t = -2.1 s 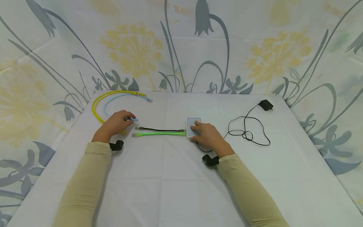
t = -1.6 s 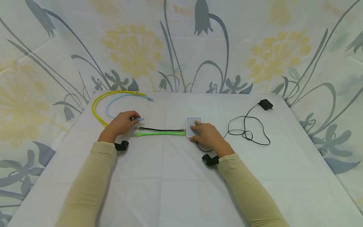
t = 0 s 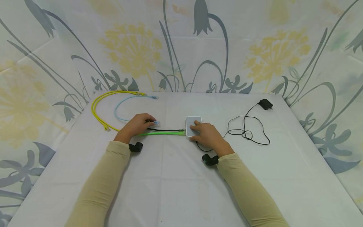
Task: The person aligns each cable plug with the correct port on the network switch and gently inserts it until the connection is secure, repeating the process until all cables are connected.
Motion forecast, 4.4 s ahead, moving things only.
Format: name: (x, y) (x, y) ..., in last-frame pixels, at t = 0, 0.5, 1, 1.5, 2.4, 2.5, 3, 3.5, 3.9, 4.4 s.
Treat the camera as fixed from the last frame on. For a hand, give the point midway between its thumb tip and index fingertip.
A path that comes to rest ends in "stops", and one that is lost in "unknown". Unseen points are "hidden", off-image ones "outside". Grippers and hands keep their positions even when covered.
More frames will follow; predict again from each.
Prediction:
light blue ethernet cable: (116, 107) (120, 108) (123, 108) (127, 108) (131, 108) (131, 108) (133, 108) (136, 108) stops
left hand: (157, 123) (162, 123) (166, 124) (169, 125) (175, 125) (176, 125) (179, 126) (182, 126) stops

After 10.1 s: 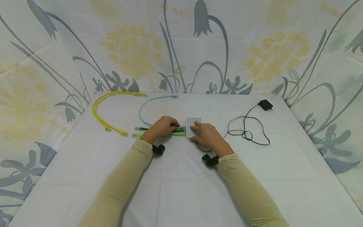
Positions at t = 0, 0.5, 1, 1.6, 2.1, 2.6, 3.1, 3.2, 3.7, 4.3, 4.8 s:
left hand: (180, 127) (173, 127) (166, 127) (154, 126) (144, 127) (133, 128) (125, 132) (124, 132) (126, 132) (130, 131) (134, 129)

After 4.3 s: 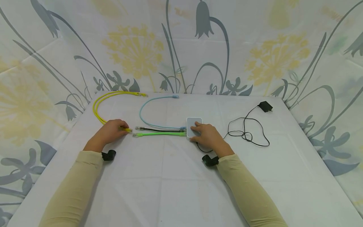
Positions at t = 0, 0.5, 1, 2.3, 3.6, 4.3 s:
yellow ethernet cable: (97, 107) (98, 107) (99, 107) (102, 109) (104, 109) (105, 109)
left hand: (130, 131) (134, 128) (139, 126) (148, 118) (157, 120) (163, 120)

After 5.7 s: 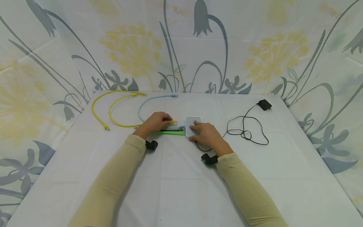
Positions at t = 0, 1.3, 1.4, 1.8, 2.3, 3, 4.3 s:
left hand: (174, 122) (181, 123) stops

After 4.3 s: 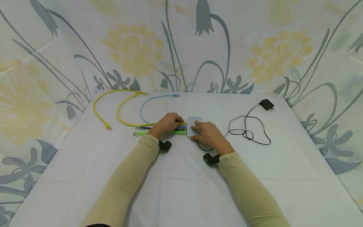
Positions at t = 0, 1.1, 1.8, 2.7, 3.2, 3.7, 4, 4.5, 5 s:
left hand: (184, 123) (185, 123) (180, 123) (168, 121) (158, 120) (148, 119) (142, 119) (131, 122) (121, 122)

